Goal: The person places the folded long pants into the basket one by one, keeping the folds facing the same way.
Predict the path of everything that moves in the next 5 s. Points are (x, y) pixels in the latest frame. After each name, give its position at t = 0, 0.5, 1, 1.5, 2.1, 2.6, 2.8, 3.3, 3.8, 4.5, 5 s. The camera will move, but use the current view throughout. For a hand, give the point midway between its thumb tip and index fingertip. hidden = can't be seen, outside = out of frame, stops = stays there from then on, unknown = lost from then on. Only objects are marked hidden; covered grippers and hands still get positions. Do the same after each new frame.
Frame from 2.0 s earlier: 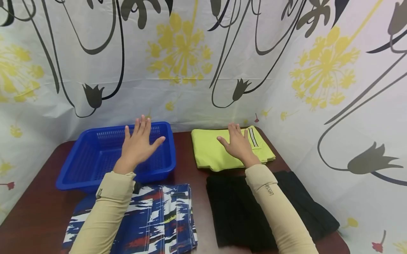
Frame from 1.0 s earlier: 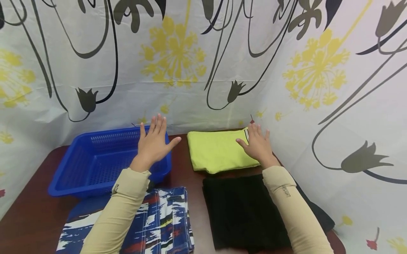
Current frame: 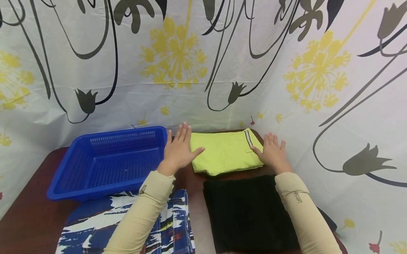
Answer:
left hand: (200, 136) (207, 143) (214, 149) (216, 153) (214, 156) (215, 157) (215, 158) (212, 160) (211, 162) (211, 165) (208, 165)
right hand: (263, 140) (267, 144) (272, 148) (273, 151) (274, 154) (274, 156) (274, 157) (272, 159) (270, 160) (269, 161) (266, 162)

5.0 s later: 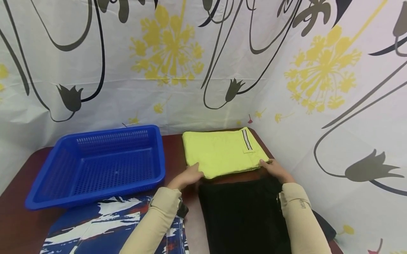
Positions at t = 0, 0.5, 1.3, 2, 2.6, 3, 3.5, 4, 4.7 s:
folded neon yellow pants: (223, 152) (224, 153) (224, 154) (225, 155) (224, 156) (224, 155) (224, 153) (225, 150) (218, 140)
left hand: (204, 168) (201, 166) (202, 162) (203, 162) (200, 160) (198, 157) (198, 153) (196, 148) (183, 137)
right hand: (265, 164) (269, 159) (270, 156) (269, 158) (266, 158) (269, 154) (269, 148) (273, 139) (271, 127)

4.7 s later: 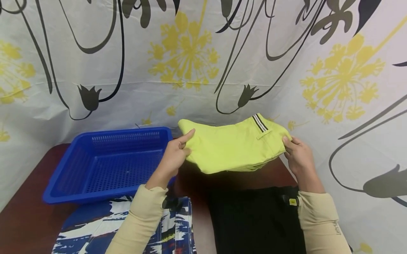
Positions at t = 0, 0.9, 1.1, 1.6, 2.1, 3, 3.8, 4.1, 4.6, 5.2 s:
folded neon yellow pants: (231, 145) (200, 140) (191, 139) (172, 144) (147, 151) (120, 157) (115, 156) (117, 158) (116, 160) (117, 164)
left hand: (197, 140) (153, 129) (142, 128) (120, 132) (94, 138) (69, 149) (68, 148) (74, 150) (74, 155) (76, 159)
right hand: (286, 135) (260, 123) (251, 123) (237, 127) (215, 131) (179, 140) (170, 142) (169, 145) (165, 152) (166, 157)

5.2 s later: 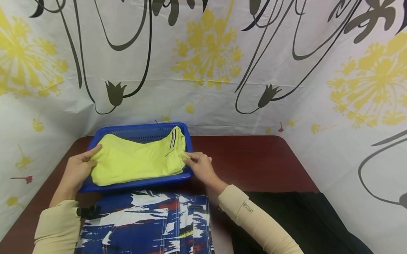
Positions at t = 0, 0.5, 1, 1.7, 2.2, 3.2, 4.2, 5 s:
left hand: (102, 152) (102, 157) (101, 158) (100, 153) (105, 153) (88, 183) (99, 215) (103, 224)
right hand: (186, 155) (186, 158) (186, 161) (188, 162) (189, 166) (209, 177) (216, 192) (211, 202)

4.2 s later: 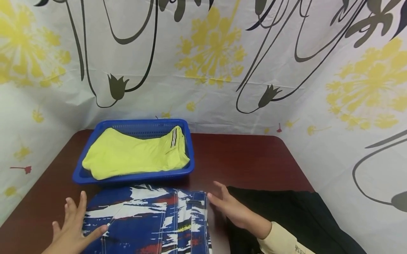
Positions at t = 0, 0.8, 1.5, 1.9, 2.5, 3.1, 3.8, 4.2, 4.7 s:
left hand: (99, 207) (101, 217) (101, 219) (100, 214) (96, 214) (94, 214) (97, 210) stops
right hand: (214, 188) (209, 198) (203, 208) (200, 209) (200, 209) (199, 211) (207, 207) (210, 205) (212, 201)

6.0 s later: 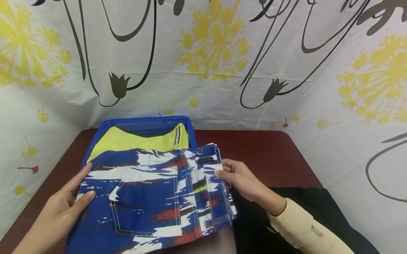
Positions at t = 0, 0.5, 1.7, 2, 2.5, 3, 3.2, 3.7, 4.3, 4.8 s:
folded blue, white and red patterned pants: (152, 197) (153, 182) (149, 145) (148, 141) (149, 138) (150, 137) (150, 136) (150, 140) stops
left hand: (98, 177) (102, 160) (101, 128) (103, 124) (104, 122) (107, 121) (106, 121) (106, 125) (108, 132) (108, 135)
right hand: (217, 168) (215, 156) (205, 128) (205, 124) (204, 122) (203, 119) (202, 119) (200, 121) (201, 125) (202, 127)

